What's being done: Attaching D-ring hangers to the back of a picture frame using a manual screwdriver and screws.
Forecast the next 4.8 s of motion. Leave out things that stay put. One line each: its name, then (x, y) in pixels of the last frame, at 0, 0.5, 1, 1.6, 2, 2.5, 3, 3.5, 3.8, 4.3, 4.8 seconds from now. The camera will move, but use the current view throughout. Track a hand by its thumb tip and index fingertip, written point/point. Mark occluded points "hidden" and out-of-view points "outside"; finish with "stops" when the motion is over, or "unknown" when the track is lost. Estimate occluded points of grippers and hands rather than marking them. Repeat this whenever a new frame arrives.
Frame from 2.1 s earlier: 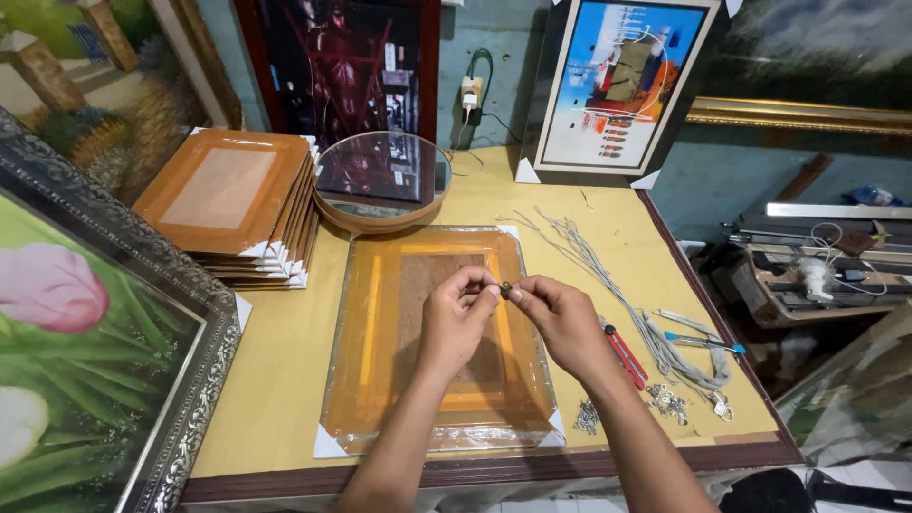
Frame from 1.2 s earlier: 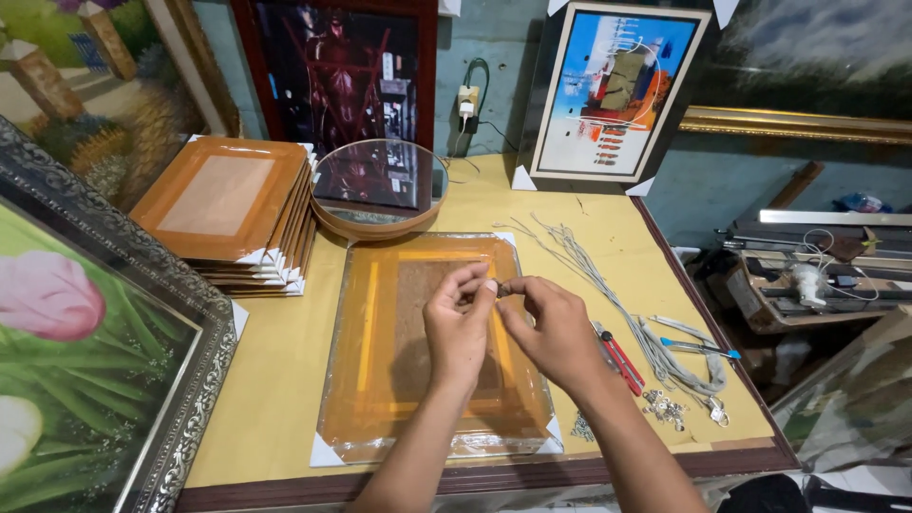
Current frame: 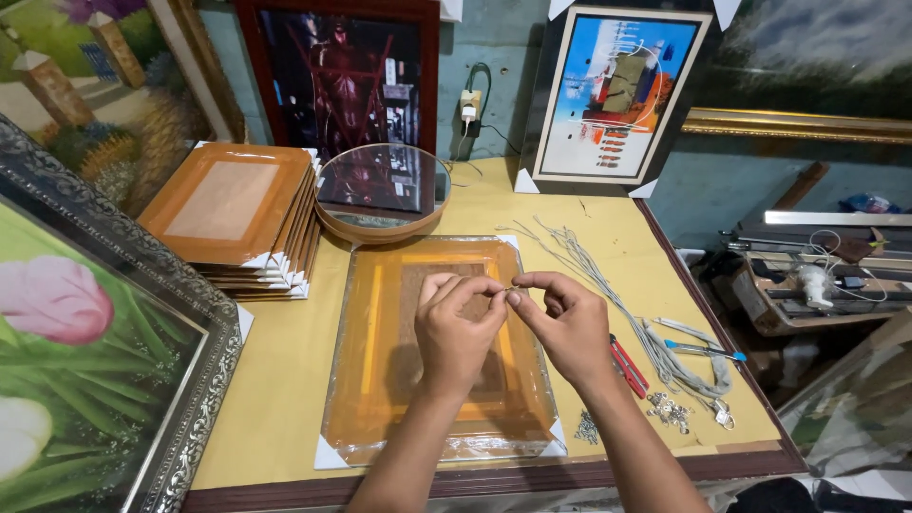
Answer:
small metal hanger clip: (512, 289) (511, 288) (510, 293) (486, 305) (491, 306) (491, 308) (495, 309) (483, 325) (454, 334) (446, 330) (475, 323)
small silver D-ring: hidden hidden hidden hidden hidden hidden hidden hidden (453, 376) (455, 376) (492, 323)
left hand: (500, 296)/(501, 295) (502, 296)/(502, 293) (500, 301)/(505, 305) (475, 310)/(478, 312) (481, 311)/(486, 313) (483, 314)/(487, 314) (487, 319)/(492, 316) (471, 329)/(475, 340) (447, 339)/(449, 351) (439, 334)/(441, 344) (466, 330)/(470, 333)
right hand: (515, 300)/(518, 284) (519, 291)/(520, 285) (517, 293)/(517, 296) (513, 330)/(510, 293) (514, 321)/(514, 288) (514, 305)/(521, 284) (502, 310)/(510, 288) (490, 323)/(492, 314) (476, 373)/(467, 374) (459, 390)/(458, 392) (493, 327)/(492, 318)

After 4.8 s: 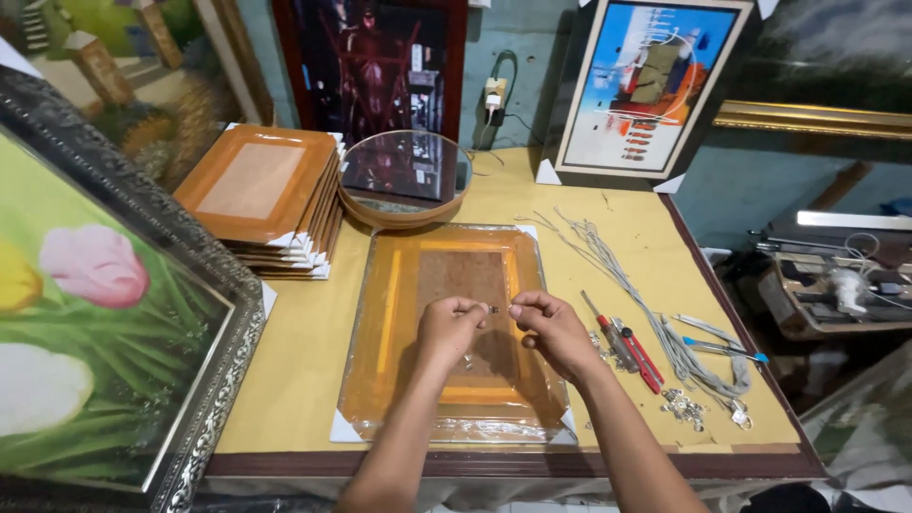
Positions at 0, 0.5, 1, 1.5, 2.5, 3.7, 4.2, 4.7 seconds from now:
small metal hanger clip: (493, 308) (521, 309) (515, 313) (522, 318) (502, 306) (510, 308) (512, 304) (516, 298)
left hand: (485, 314)/(488, 317) (508, 314)/(513, 313) (503, 319)/(508, 324) (515, 319)/(517, 324) (494, 310)/(493, 310) (499, 307)/(501, 315) (504, 304)/(505, 304) (525, 307)/(513, 304)
right hand: (512, 312)/(511, 304) (531, 311)/(534, 293) (516, 316)/(507, 294) (522, 319)/(516, 315) (529, 307)/(522, 313) (513, 314)/(501, 297) (513, 308)/(501, 306) (519, 300)/(508, 302)

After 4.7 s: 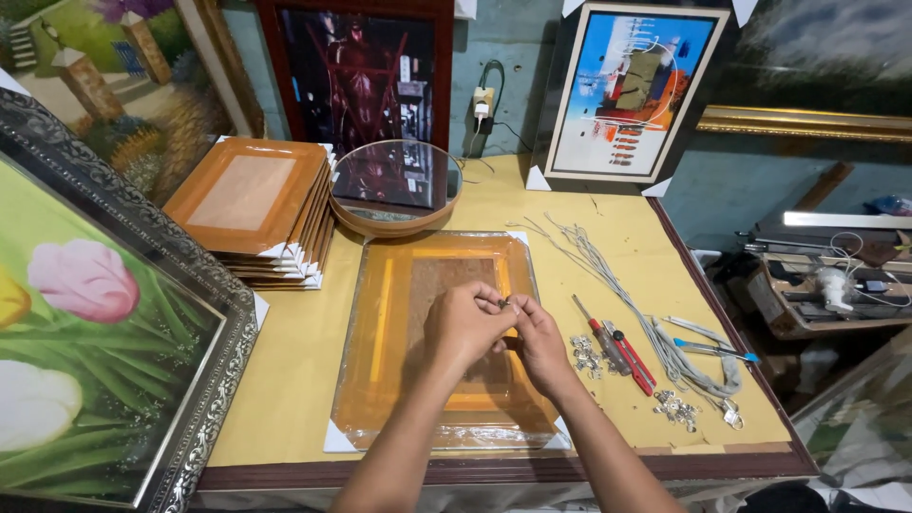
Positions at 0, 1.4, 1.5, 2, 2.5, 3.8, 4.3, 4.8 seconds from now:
small metal hanger clip: (506, 302) (516, 323) (524, 333) (557, 338) (609, 376) (577, 349) (560, 335) (554, 339)
small silver D-ring: (507, 304) (516, 323) (524, 333) hidden hidden hidden hidden hidden
tiny metal screw: hidden hidden hidden hidden hidden (579, 350) (559, 337) (554, 339)
left hand: (515, 311)/(503, 308) (515, 328)/(517, 316) (522, 339)/(524, 329) (556, 345)/(556, 338) (607, 382)/(607, 371) (573, 359)/(571, 348) (561, 337)/(560, 332) (550, 341)/(555, 336)
right hand: (509, 304)/(499, 306) (520, 326)/(510, 328) (520, 328)/(511, 328) (556, 344)/(556, 340) (651, 389)/(646, 387) (583, 348)/(578, 343) (558, 340)/(561, 334) (551, 345)/(551, 335)

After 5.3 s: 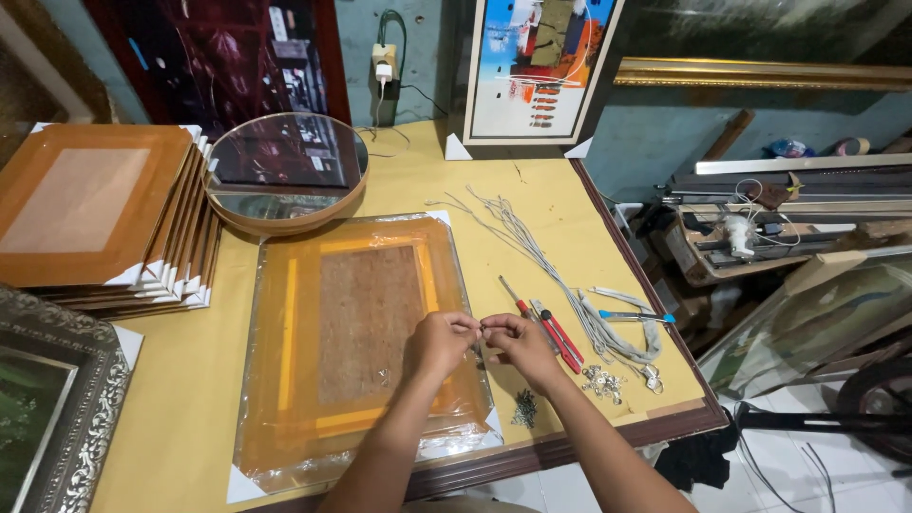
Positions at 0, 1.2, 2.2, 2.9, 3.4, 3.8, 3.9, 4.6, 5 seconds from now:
red and gray screwdriver: (527, 313) (527, 313) (528, 311) (511, 301) (506, 304) (505, 305) (505, 306) (503, 312) (502, 315)
left hand: (474, 338)/(481, 330) (483, 329)/(483, 324) (461, 345)/(459, 332) (465, 343)/(465, 335) (466, 342)/(463, 335) (466, 342)/(463, 335) (466, 342)/(463, 335) (467, 348)/(466, 345) (467, 355)/(469, 349)
right hand: (481, 335)/(482, 322) (492, 320)/(485, 320) (540, 338)/(546, 324) (523, 300)/(519, 274) (515, 305)/(510, 282) (513, 306)/(509, 283) (514, 305)/(510, 283) (513, 315)/(498, 292) (512, 319)/(497, 299)

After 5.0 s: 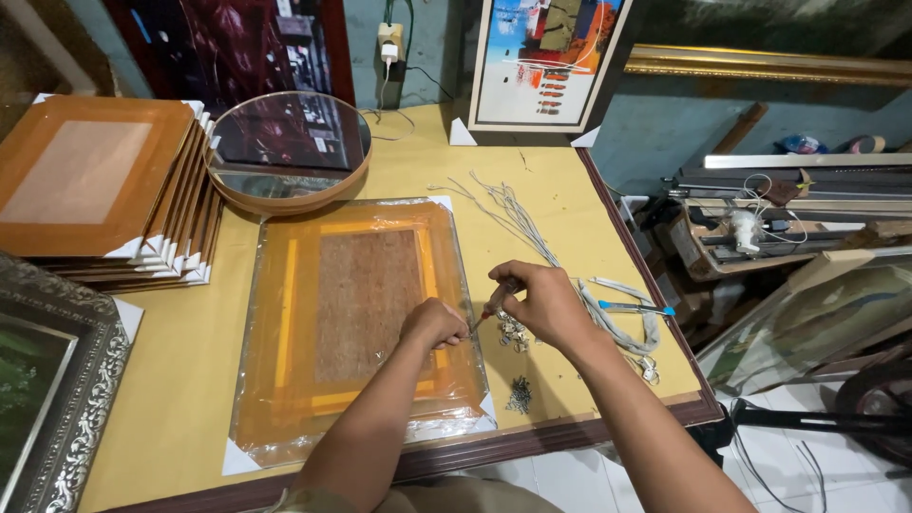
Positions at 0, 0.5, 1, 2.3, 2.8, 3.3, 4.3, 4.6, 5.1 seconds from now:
right hand: (506, 303)/(492, 282) (503, 303)/(493, 292) (489, 291)/(510, 280) (486, 281)/(499, 308) (485, 296)/(490, 312) (500, 306)/(480, 314) (494, 284)/(499, 302) (494, 293)/(508, 300) (502, 307)/(490, 316)

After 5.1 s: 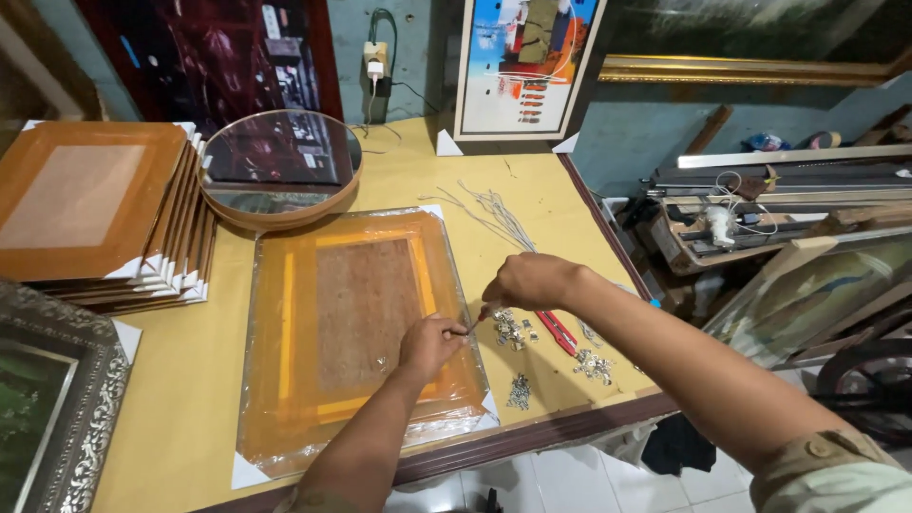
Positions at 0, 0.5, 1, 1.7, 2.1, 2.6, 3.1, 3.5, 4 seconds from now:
left hand: (463, 344)/(467, 333) (463, 347)/(466, 336) (463, 345)/(462, 337) (464, 352)/(464, 345) (464, 351)/(462, 339) (464, 364)/(461, 340) (463, 372)/(462, 339) stops
right hand: (500, 302)/(489, 312) (509, 303)/(489, 310) (484, 296)/(490, 302) (479, 288)/(485, 298) (510, 293)/(493, 308) (469, 276)/(483, 283) (468, 285)/(473, 289) (490, 299)/(482, 306) (492, 296)/(465, 287)

